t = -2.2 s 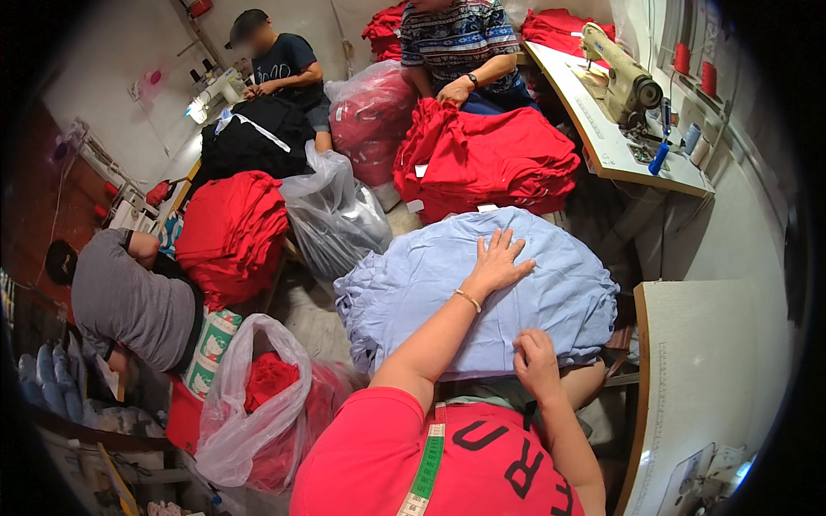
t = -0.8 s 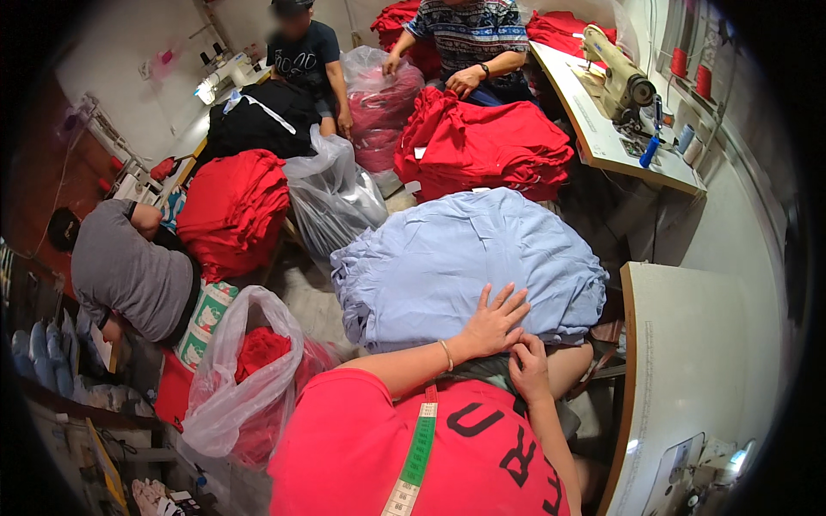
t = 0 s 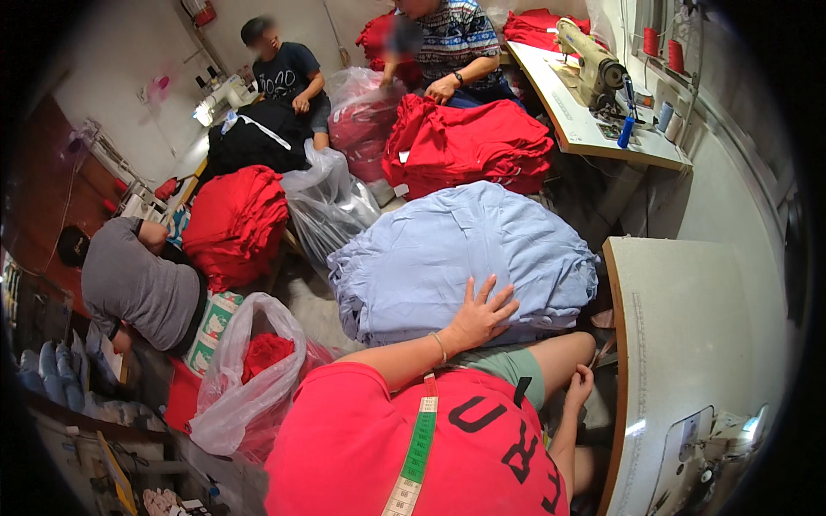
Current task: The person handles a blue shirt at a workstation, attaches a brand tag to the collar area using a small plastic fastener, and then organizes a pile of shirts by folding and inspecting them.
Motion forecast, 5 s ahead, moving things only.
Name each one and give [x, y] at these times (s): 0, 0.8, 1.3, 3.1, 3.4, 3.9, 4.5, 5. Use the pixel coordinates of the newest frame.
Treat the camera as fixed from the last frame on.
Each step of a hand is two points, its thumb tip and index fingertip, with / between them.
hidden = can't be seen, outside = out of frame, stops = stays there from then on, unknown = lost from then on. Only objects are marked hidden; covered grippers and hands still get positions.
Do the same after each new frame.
light blue buttoned shirt: hidden hidden outside outside [730, 463] [737, 351] [720, 410] [663, 415]
navy and white brand hang tag: hidden hidden hidden outside [695, 386] [701, 440] [681, 392] [643, 408]
small white sticker: hidden hidden hidden hidden hidden hidden [743, 306] [657, 381]
left hand: [505, 327]/[517, 303] [496, 323]/[511, 306] [583, 343]/[603, 336] [656, 415]/[669, 421] [710, 411]/[721, 413] unknown
right hand: [576, 373]/[578, 367] [582, 395]/[584, 386] [578, 405]/[579, 402] unknown

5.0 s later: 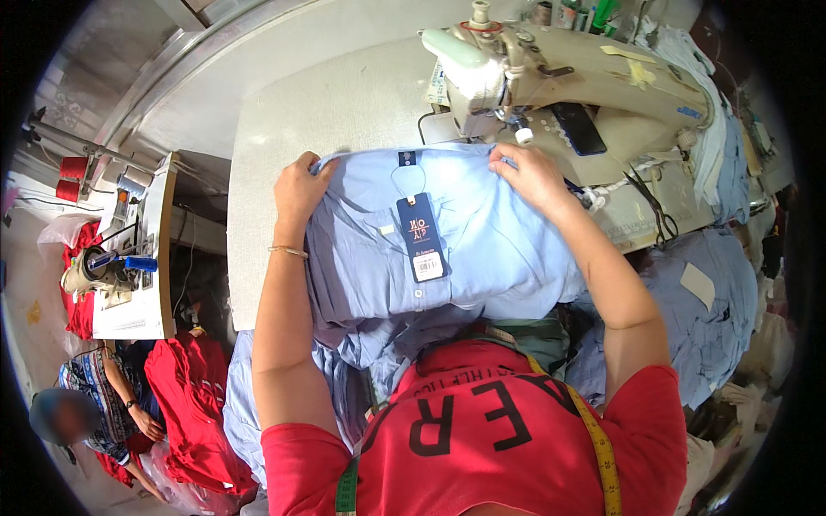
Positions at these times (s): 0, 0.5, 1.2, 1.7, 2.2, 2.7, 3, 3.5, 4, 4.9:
light blue buttoned shirt: [426, 252] [427, 238] [427, 235] [432, 234] [425, 230] [402, 247] [389, 250] [377, 251] [374, 254] [374, 246]
navy and white brand hang tag: [422, 237] [425, 241] [409, 215] [395, 196] [380, 116] [371, 119] stops
small white sticker: [386, 230] [386, 234] [386, 240] [386, 240] [386, 240] [384, 264] [369, 237] [361, 240] [368, 241] [367, 225]
left hand: [335, 164]/[318, 163] [435, 274]/[425, 228] [419, 266]/[424, 249] [403, 228]/[412, 205] [347, 93]/[353, 77] [365, 254]/[367, 233] [356, 219]/[351, 197] [365, 233]/[352, 225] [367, 239]/[356, 228] [363, 216]/[359, 214]
right hand: [494, 167]/[497, 162] [494, 170]/[490, 161] [492, 172]/[487, 162] [488, 173]/[485, 163] [489, 172]/[485, 163] [460, 221]/[453, 200] [428, 185]/[418, 171] [420, 232]/[417, 210] [411, 222]/[404, 208] [384, 205]/[379, 193]

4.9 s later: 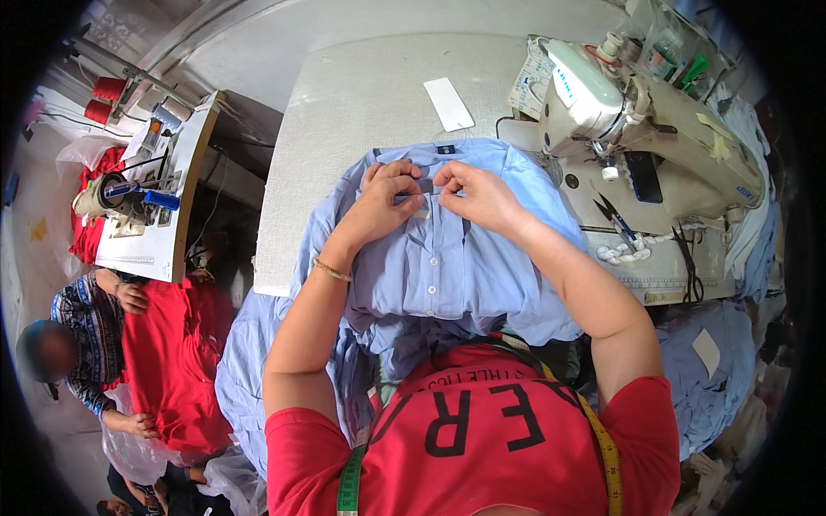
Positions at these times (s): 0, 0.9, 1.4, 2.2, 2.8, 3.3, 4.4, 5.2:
light blue buttoned shirt: [439, 243] [435, 248] [428, 244] [437, 245] [442, 246] [436, 252] [437, 254] [412, 253]
small white sticker: [421, 214] [422, 211] [424, 209] [426, 214] [427, 217] [429, 228] [420, 228] [244, 270]
left hand: [419, 203]/[415, 200] [413, 202]/[412, 186] [443, 295]/[440, 270] [428, 237]/[422, 223] [432, 242]/[428, 236] [428, 229]/[424, 233] [422, 230]/[422, 239] [246, 281]/[246, 278]
right hand: [445, 198]/[441, 185] [430, 201]/[434, 192] [432, 198]/[438, 191] [434, 199]/[437, 195] [435, 200]/[432, 188] [431, 210]/[425, 196] [428, 219]/[423, 206] [441, 191]/[436, 175]

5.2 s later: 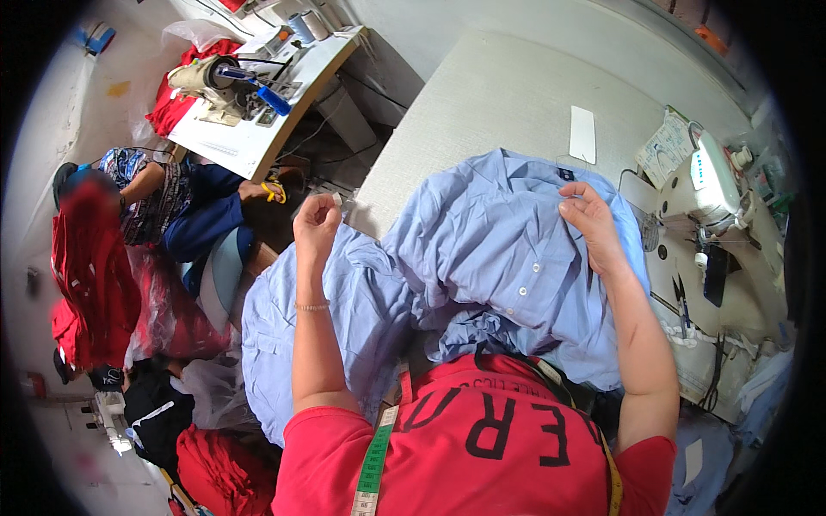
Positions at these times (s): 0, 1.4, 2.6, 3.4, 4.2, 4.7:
light blue buttoned shirt: [510, 252] [528, 254] [522, 258] [516, 263] stops
navy and white brand hang tag: [582, 134] [582, 134] [582, 134] [582, 134] [564, 156] [565, 157]
left hand: [334, 210]/[336, 206] [534, 217]/[529, 206] [476, 203]/[492, 191] [489, 174]/[489, 180] [482, 168]/[479, 172] [475, 172]/[472, 170]
right hand: [559, 208]/[559, 193] [558, 221]/[556, 197] stops

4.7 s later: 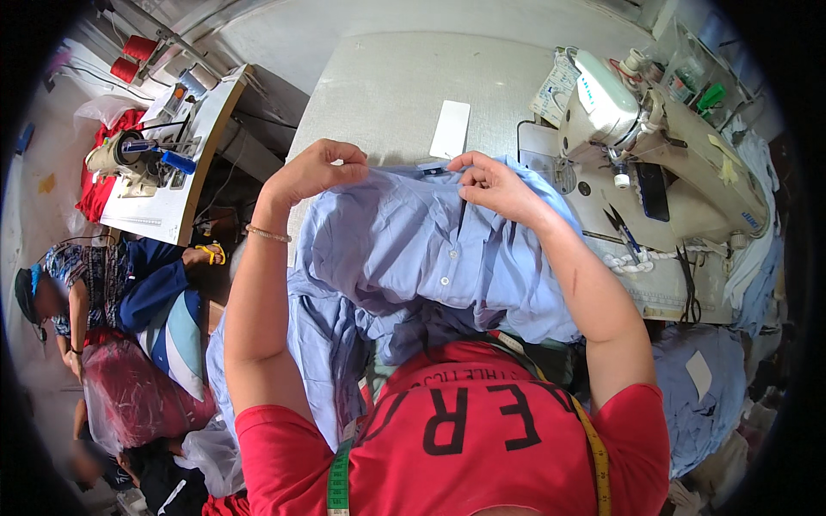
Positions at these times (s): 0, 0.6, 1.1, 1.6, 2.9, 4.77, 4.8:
light blue buttoned shirt: [432, 248] [425, 244] [374, 217] [387, 163] [391, 195] stops
navy and white brand hang tag: [450, 130] [447, 137] [382, 119] [310, 106] [369, 175] stops
black and blue thread snips: [622, 230] [622, 230] [622, 230] [622, 230] [506, 241] stops
left hand: [363, 175]/[362, 173] [370, 151]/[370, 158] outside [459, 170]/[457, 179] [469, 232]/[481, 227] [468, 230]/[479, 235] [468, 229]/[479, 234]
right hand: [463, 194]/[450, 173] [477, 218]/[462, 188] [440, 156]/[430, 147] [456, 114]/[455, 87] [503, 253]/[498, 237] stops

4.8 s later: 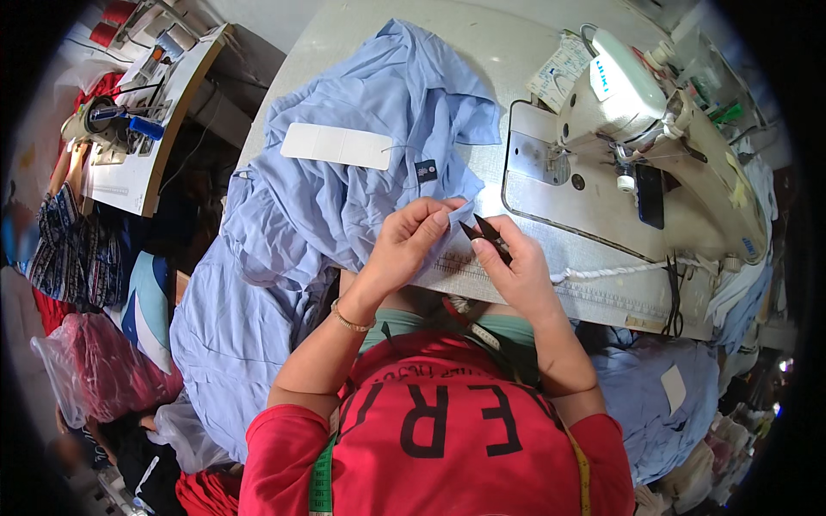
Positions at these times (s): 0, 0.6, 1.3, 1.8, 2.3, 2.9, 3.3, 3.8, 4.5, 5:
light blue buttoned shirt: [355, 174] [355, 173] [352, 163] [342, 161] [348, 155] [348, 159] [343, 164] [350, 164] [362, 166] [361, 167]
black and blue thread snips: [487, 235] [482, 234] [488, 237] [262, 444] [175, 476] [493, 222] [523, 231] [504, 248] [486, 244] [485, 241]
left hand: [445, 214]/[457, 220] [445, 218]/[454, 222] [447, 212]/[458, 216] [457, 192]/[467, 185] [462, 193]/[470, 192] [466, 193]/[480, 190] [471, 204]/[480, 198] [465, 213]/[478, 207] [449, 216]/[462, 217] [452, 216]/[462, 220]
right hand: [477, 245]/[480, 230] [474, 243]/[478, 227] [475, 248]/[478, 225] [297, 407]/[202, 396] [214, 437]/[117, 429] [465, 220]/[461, 167] [516, 241]/[522, 214] [495, 256]/[497, 235] [473, 255]/[480, 237] [473, 252]/[480, 236]

